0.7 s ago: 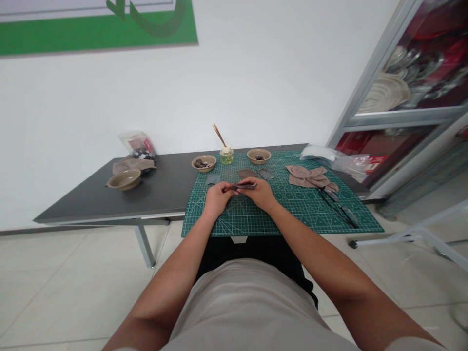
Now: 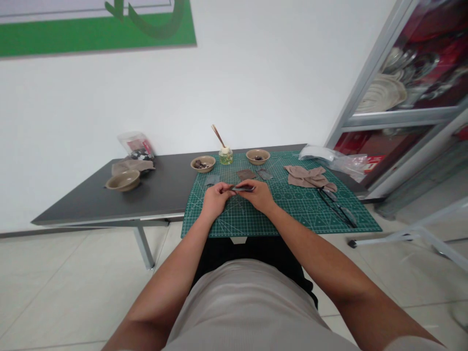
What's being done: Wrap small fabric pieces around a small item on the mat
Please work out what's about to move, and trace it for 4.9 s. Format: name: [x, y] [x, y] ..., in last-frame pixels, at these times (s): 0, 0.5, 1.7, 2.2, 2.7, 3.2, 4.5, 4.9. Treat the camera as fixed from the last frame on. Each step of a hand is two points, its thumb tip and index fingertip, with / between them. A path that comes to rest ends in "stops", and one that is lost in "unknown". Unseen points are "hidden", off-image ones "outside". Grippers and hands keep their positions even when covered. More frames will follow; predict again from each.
right hand: [237, 192]/[236, 187] [236, 192]/[236, 188] [241, 186]/[239, 184] [240, 189]/[237, 186] [236, 188]/[242, 178] [235, 190]/[232, 185] [244, 192]/[241, 192] [243, 194]/[241, 197]

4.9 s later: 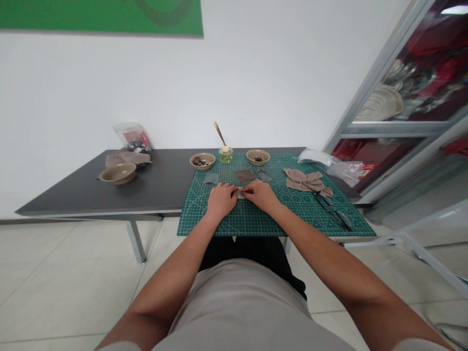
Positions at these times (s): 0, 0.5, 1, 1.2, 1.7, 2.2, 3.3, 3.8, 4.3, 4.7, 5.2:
small gray fabric piece: [241, 193] [239, 193] [239, 194] [238, 193] [238, 193] [241, 194] [239, 192] [244, 191] [242, 192] [246, 178] [245, 183]
small dark brown item: [235, 192] [235, 191] hidden hidden hidden hidden hidden [237, 190] [233, 189] [224, 186] [225, 186]
left hand: [236, 192]/[239, 192] [234, 193]/[238, 191] [232, 193]/[237, 190] [232, 192]/[237, 190] [232, 192]/[237, 190] [233, 193]/[237, 190] [236, 191]/[236, 194] [238, 192]/[238, 189] [235, 192]/[235, 190] [228, 188]/[227, 187] [231, 188]/[231, 186]
right hand: [241, 194]/[239, 196] [239, 195]/[237, 197] [241, 196]/[238, 196] [240, 193]/[239, 194] [239, 195]/[237, 195] [241, 197]/[241, 198] [240, 193]/[241, 196] [242, 193]/[240, 185] [243, 196]/[244, 186] [246, 184]/[247, 182] [247, 187]/[246, 185]

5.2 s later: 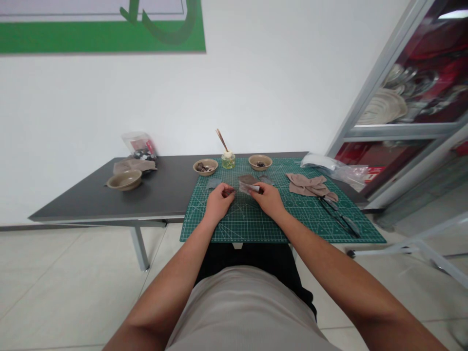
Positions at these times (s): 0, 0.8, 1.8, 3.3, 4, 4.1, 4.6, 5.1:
small gray fabric piece: [248, 188] [240, 191] [234, 191] [233, 191] [239, 191] [239, 191] [238, 189] [233, 191]
right hand: [250, 192]/[249, 190] [243, 195]/[239, 190] [239, 198]/[230, 188] [238, 199]/[228, 187] [241, 196]/[234, 185] [242, 194]/[235, 184] [242, 195]/[234, 184] [238, 200]/[228, 189]

